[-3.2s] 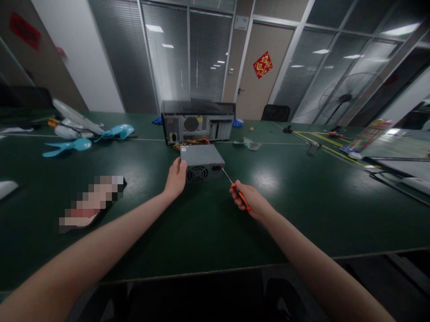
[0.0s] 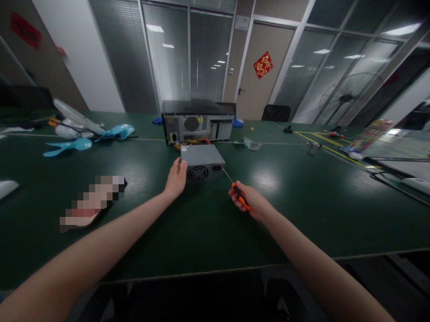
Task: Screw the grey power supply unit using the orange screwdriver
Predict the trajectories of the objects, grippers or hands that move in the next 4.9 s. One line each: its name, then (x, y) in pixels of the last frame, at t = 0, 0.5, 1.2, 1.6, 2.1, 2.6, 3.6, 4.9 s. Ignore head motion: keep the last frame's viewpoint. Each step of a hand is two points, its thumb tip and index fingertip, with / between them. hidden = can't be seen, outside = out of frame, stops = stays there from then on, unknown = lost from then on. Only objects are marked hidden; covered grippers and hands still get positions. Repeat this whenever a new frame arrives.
right hand: (237, 181)/(231, 193) (236, 181)/(231, 192) (233, 183)/(234, 191) (233, 183)/(234, 190) (234, 182)/(234, 191) (233, 185)/(234, 191) (235, 181)/(231, 190) (236, 187)/(237, 185)

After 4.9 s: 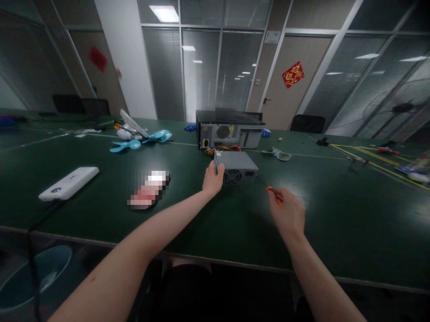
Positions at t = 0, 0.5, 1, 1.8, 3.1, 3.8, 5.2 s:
right hand: (272, 193)/(273, 191) (271, 195)/(273, 191) (271, 194)/(275, 191) (274, 192)/(273, 194) (279, 193)/(279, 191) (282, 196)/(285, 189) (275, 194)/(275, 192)

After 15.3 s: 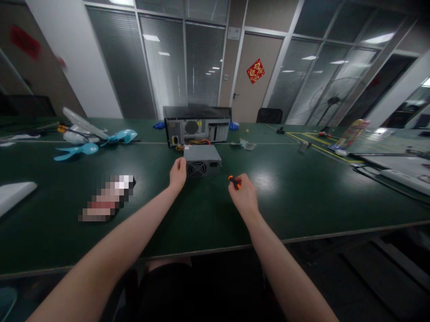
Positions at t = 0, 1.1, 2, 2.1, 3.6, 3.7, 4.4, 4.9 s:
right hand: (234, 183)/(236, 182) (233, 180)/(233, 183) (233, 180)/(234, 186) (232, 181)/(233, 185) (228, 181)/(231, 182) (229, 180)/(232, 183) (229, 179)/(230, 183) (231, 177)/(227, 188)

